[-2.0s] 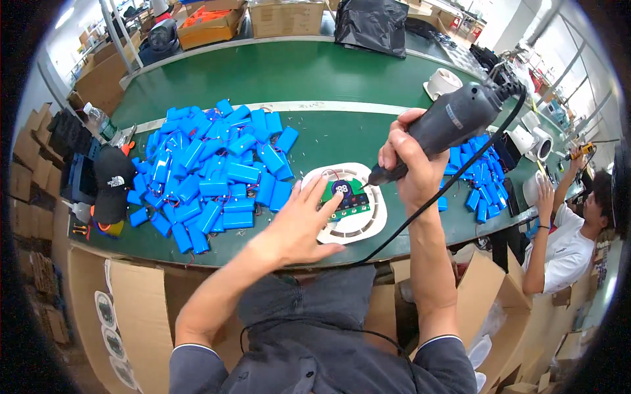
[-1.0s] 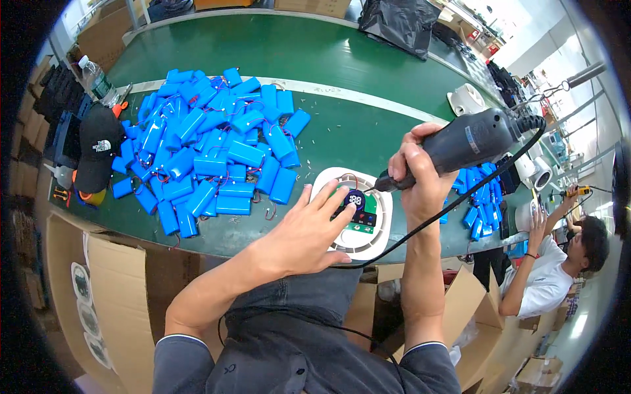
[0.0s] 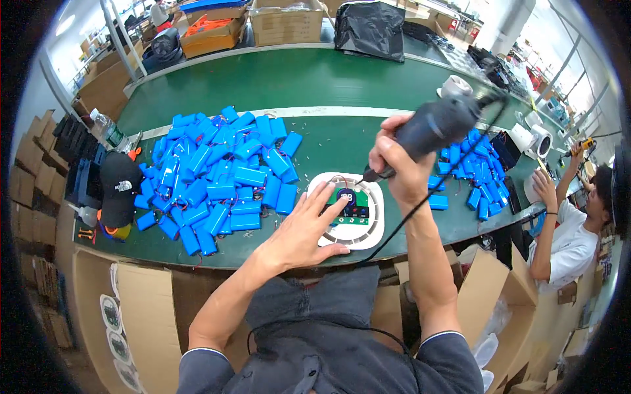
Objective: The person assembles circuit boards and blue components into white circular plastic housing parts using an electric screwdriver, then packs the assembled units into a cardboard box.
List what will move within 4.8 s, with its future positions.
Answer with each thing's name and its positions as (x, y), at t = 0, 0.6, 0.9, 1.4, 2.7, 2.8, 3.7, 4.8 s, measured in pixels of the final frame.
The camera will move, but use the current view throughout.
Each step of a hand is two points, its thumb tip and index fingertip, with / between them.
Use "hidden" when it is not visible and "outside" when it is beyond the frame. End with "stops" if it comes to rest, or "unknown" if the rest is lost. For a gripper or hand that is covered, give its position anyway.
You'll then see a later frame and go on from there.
dark grey corded electric screwdriver: (430, 130) (404, 156) (398, 156) (399, 157) (391, 143) (410, 150) (488, 206) (436, 193)
white round plastic housing with circuit board: (347, 211) (342, 210) (341, 210) (342, 211) (343, 209) (346, 210) (343, 198) (353, 206)
left hand: (343, 249)/(345, 202) (332, 250)/(322, 228) (331, 250)/(322, 229) (332, 250)/(323, 230) (330, 249)/(323, 230) (328, 247)/(324, 231) (311, 199)/(318, 199) (372, 203)/(378, 181)
right hand: (379, 142)/(386, 126) (342, 182)/(347, 158) (341, 181)/(346, 158) (344, 176)/(352, 155) (339, 174)/(344, 154) (359, 172)/(364, 149) (447, 213)/(454, 192) (386, 205)/(393, 192)

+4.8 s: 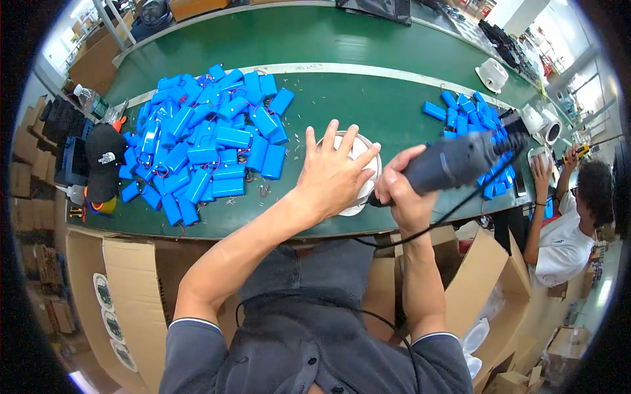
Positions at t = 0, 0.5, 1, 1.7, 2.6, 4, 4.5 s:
dark grey corded electric screwdriver: (444, 165) (452, 173) (454, 156) (446, 141) (446, 144) (485, 151) (452, 143)
white round plastic housing with circuit board: (347, 173) (348, 176) (355, 178) (354, 178) hidden (362, 181) (357, 173)
left hand: (369, 171)/(377, 146) (366, 179)/(378, 153) (355, 209)/(376, 155) (356, 206)/(377, 158) unknown
right hand: (385, 174)/(394, 160) (400, 179)/(411, 156) (406, 163)/(416, 143) (398, 149)/(407, 134) (399, 148)/(407, 133) (433, 157)/(443, 138) (403, 152)/(413, 132)

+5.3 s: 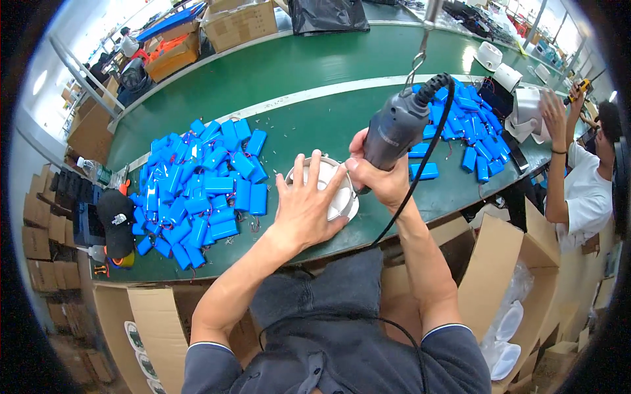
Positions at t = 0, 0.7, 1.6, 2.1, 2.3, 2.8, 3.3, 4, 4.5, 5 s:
dark grey corded electric screwdriver: (393, 131) (419, 139) (399, 137) (399, 140) (399, 140) (381, 131) (385, 132) (464, 168) (415, 154) (415, 154)
white round plastic housing with circuit board: (323, 193) (316, 191) (316, 191) (315, 191) (315, 191) (314, 192) (317, 192) (304, 199) (304, 199) (295, 169)
left hand: (342, 217)/(343, 171) (343, 223)/(348, 181) (302, 199)/(287, 152) (333, 217)/(330, 164) (334, 217)/(329, 165) (333, 217)/(326, 167) (333, 217)/(326, 170) (353, 210)/(343, 202) (296, 224)/(272, 185) (309, 191)/(290, 172)
right hand: (348, 163)/(355, 147) (362, 167)/(368, 142) (350, 159)/(356, 139) (350, 160)/(357, 141) (349, 160)/(356, 141) (338, 160)/(342, 147) (335, 162)/(343, 148) (404, 182)/(415, 149) (391, 179)/(378, 169) (354, 152)/(348, 149)

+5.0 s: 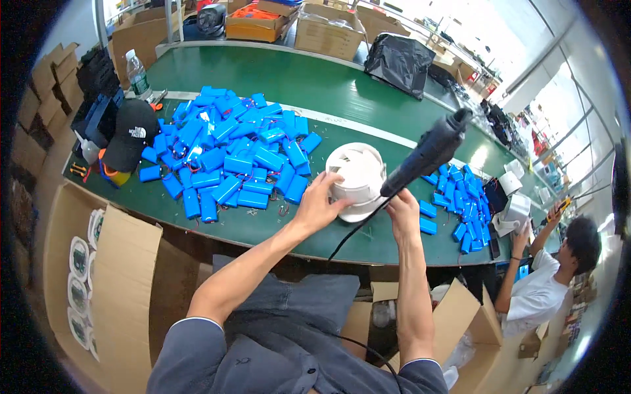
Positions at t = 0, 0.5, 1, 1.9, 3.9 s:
white round plastic housing with circuit board: (356, 180) (374, 177) (376, 172) (380, 142) (418, 110)
left hand: (350, 203)/(343, 181) (372, 183)/(361, 166) (378, 177)/(372, 162) (371, 155)/(369, 123) (62, 255)/(54, 251)
right hand: (390, 191)/(385, 187) (401, 184)/(393, 182) (404, 179)/(397, 178) (415, 142)/(409, 140) (421, 127)/(417, 125)

